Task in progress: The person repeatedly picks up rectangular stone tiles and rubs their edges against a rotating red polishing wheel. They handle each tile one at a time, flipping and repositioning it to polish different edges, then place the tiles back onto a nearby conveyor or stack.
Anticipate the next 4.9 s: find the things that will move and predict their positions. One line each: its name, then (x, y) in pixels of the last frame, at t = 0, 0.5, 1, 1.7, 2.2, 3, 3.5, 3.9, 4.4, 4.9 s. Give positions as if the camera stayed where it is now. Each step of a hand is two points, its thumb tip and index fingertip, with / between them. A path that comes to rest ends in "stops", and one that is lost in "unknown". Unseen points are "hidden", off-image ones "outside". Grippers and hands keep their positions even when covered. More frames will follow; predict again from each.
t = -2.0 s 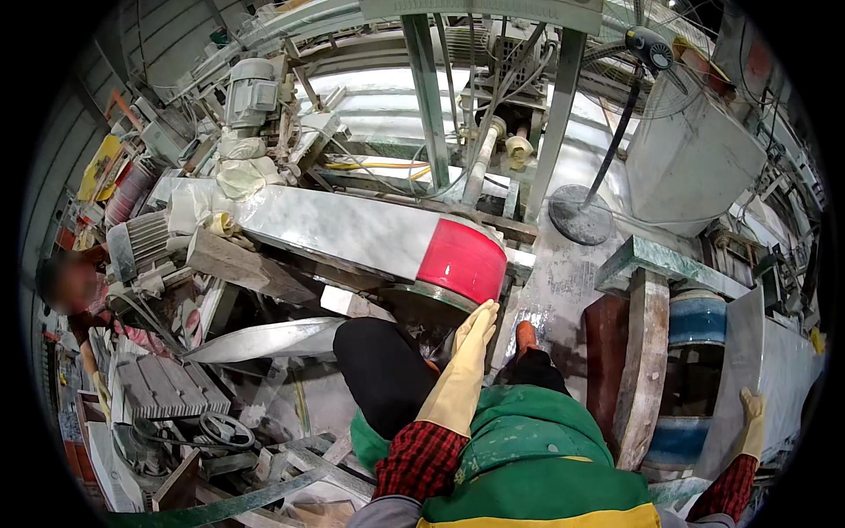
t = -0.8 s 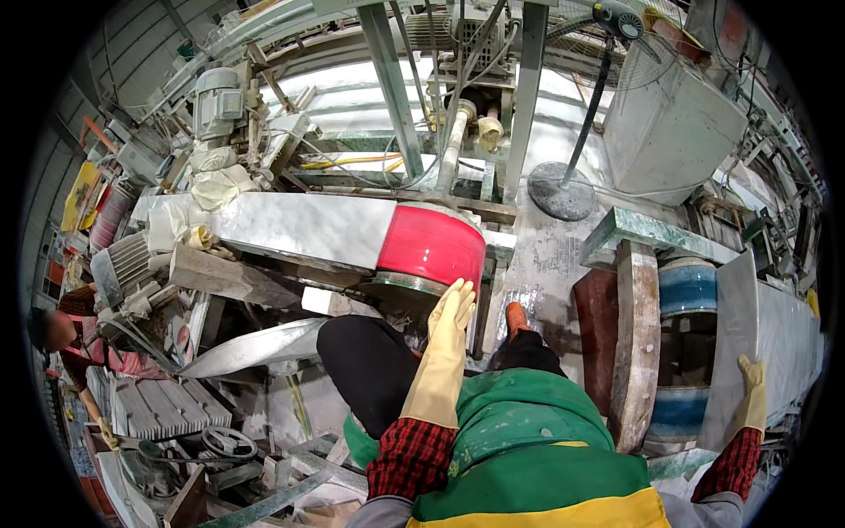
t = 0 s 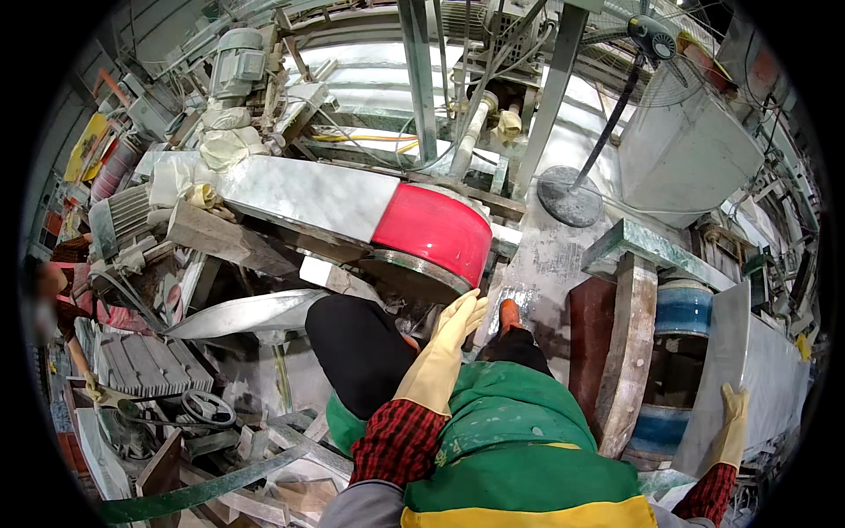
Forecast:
rectangular white-grey marble tile: (721, 372) (722, 370) (718, 374) (717, 370) (715, 371) (714, 378) (714, 369) (712, 369) (669, 257) (503, 200)
left hand: (472, 297)/(478, 291) (470, 298)/(478, 292) (464, 298)/(471, 293) (460, 290)/(467, 286) (460, 293)/(471, 289) (596, 249)/(599, 254) (592, 259)/(595, 263) (585, 261)/(590, 262) (688, 297)/(665, 270) (453, 199)/(471, 187)
right hand: (727, 385)/(732, 384) (727, 386)/(732, 386) (723, 385)/(730, 385) (723, 383)/(729, 385) (722, 385)/(726, 388) (719, 393)/(723, 397) (718, 386)/(723, 390) (714, 388)/(721, 390) (691, 331)/(700, 310) (637, 208)/(656, 163)

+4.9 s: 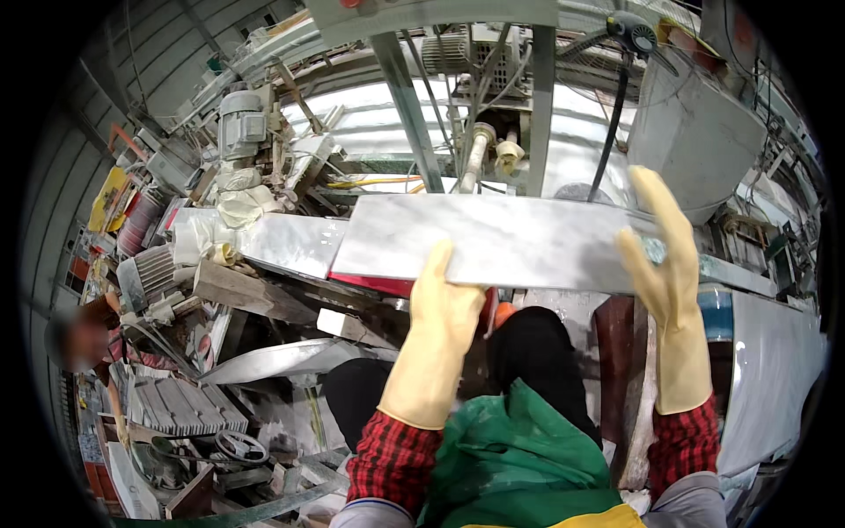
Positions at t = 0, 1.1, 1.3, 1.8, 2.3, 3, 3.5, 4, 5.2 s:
rectangular white-grey marble tile: (491, 243) (430, 263) (432, 265) (433, 267) (426, 267) (428, 258) (405, 265) (401, 254) (379, 261)
left hand: (449, 245)/(468, 230) (440, 297)/(461, 290) (446, 304)/(463, 315) (389, 278)/(376, 257) (380, 276)/(367, 255) (395, 267)/(380, 247) (386, 275)/(370, 256) stops
right hand: (626, 231)/(639, 181) (542, 242)/(529, 247) (538, 248)/(534, 258) (560, 233)/(549, 229) (640, 253)/(621, 232) (556, 235)/(540, 255) (511, 265)/(503, 283) (519, 260)/(506, 268) (526, 261)/(514, 261)

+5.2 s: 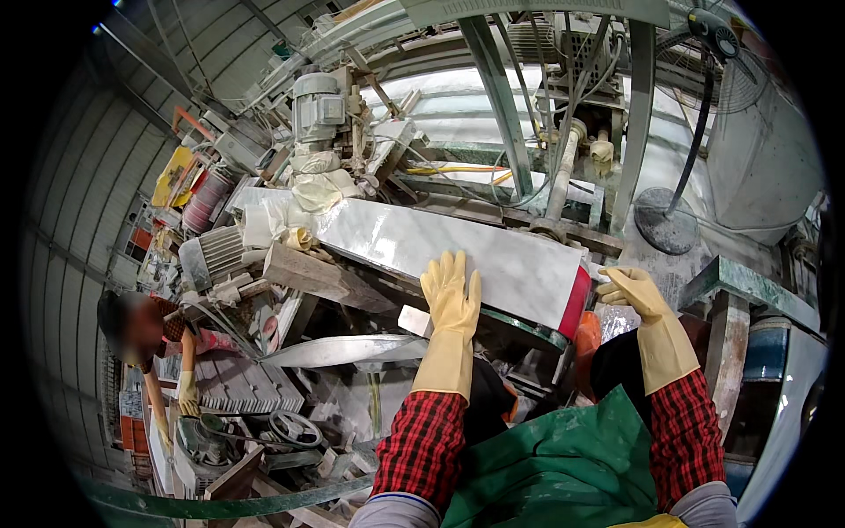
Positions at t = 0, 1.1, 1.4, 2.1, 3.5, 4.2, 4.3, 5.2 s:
rectangular white-grey marble tile: (465, 263) (451, 259) (446, 258) (437, 255) (425, 246) (423, 246) (421, 246) (414, 242)

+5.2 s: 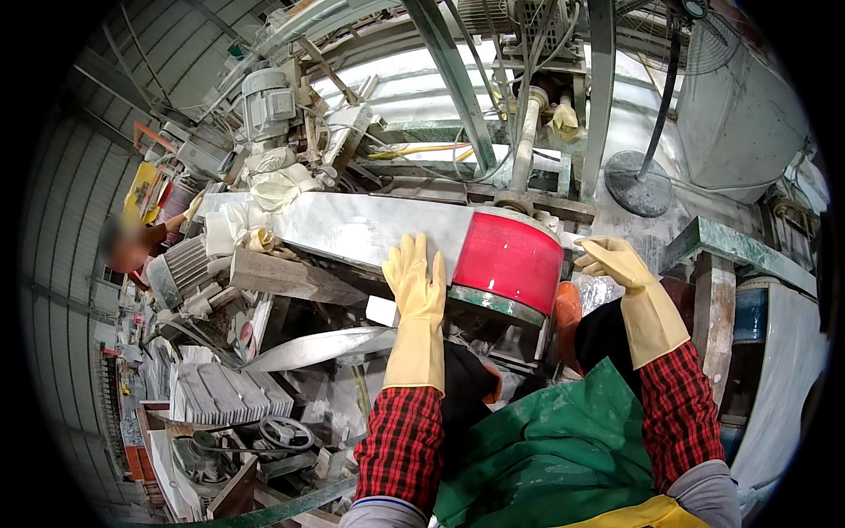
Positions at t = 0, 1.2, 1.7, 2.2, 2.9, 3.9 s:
rectangular white-grey marble tile: (372, 231) (361, 230) (358, 228) (364, 218) (345, 223) (340, 223)
rectangular white-grey marble tile: (775, 370) (775, 370) (775, 370) (775, 370) (775, 380) (801, 379)
right hand: (586, 240)/(577, 245) (586, 242)/(578, 244) (589, 240)/(578, 244) (619, 217)/(610, 212) (754, 389)/(774, 362) (800, 384)/(807, 388)

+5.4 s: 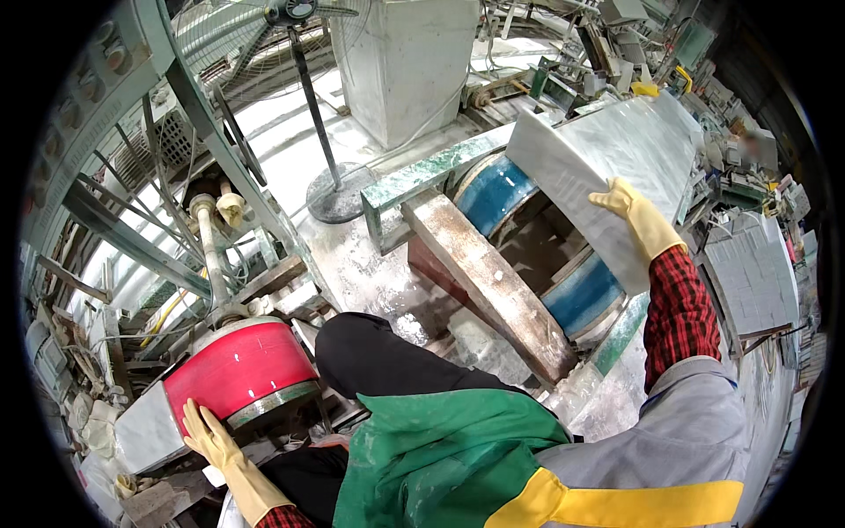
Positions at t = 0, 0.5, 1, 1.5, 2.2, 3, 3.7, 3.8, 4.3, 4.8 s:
rectangular white-grey marble tile: (143, 430) (85, 471) stops
rectangular white-grey marble tile: (582, 195) (563, 203) (463, 223) (194, 376) (154, 425) (159, 475) (160, 427) (160, 425) (173, 412) (182, 402)
left hand: (204, 410)/(191, 400) (206, 407)/(194, 398) (265, 309)/(284, 294) (244, 355)/(257, 324) (198, 402)/(202, 370) (225, 423)/(247, 401) (215, 405)/(193, 400) (215, 404)/(192, 400) (211, 407)/(189, 403) (201, 410)/(181, 410)
right hand: (591, 200)/(599, 194) (578, 212)/(590, 207) (514, 231)/(528, 221) (313, 340)/(297, 324) (305, 280)/(305, 271) (292, 295)/(288, 284) (283, 327)/(287, 306) (280, 330)/(284, 308) (260, 346)/(269, 311) (247, 336)/(273, 298)

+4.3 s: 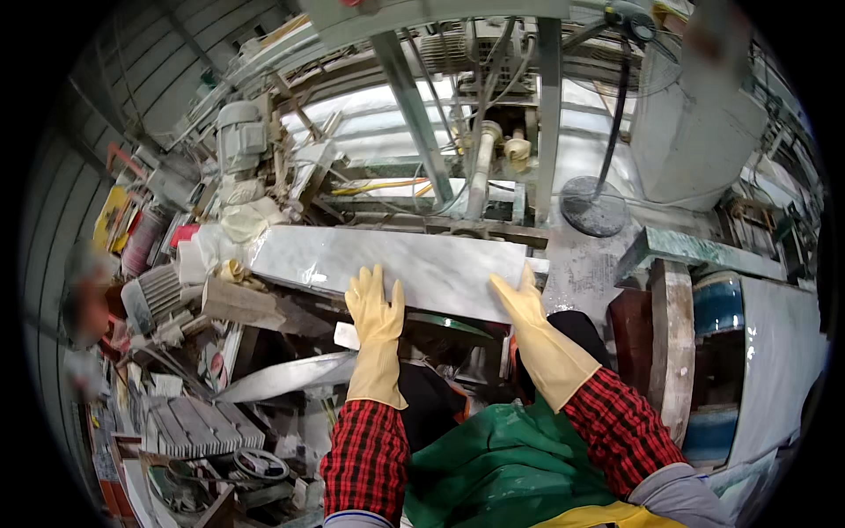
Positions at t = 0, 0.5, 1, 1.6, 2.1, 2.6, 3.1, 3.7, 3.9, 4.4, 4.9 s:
rectangular white-grey marble tile: (399, 268) (401, 268) (393, 271) (391, 267) (387, 266) (379, 266) (375, 264) (369, 263) (367, 263) (363, 261) (359, 260)
left hand: (400, 287)/(381, 268) (385, 281)/(363, 267) (381, 277)/(358, 267) (383, 275)/(360, 266) stops
right hand: (492, 277)/(515, 257) (487, 261)/(522, 250) (480, 269)/(502, 252) (488, 269)/(498, 250) (492, 265)/(483, 263) (504, 261)/(499, 258) (509, 260)/(505, 256) (500, 268)/(497, 262) (500, 268)/(498, 262) (502, 266)/(499, 261) (503, 269)/(508, 258)

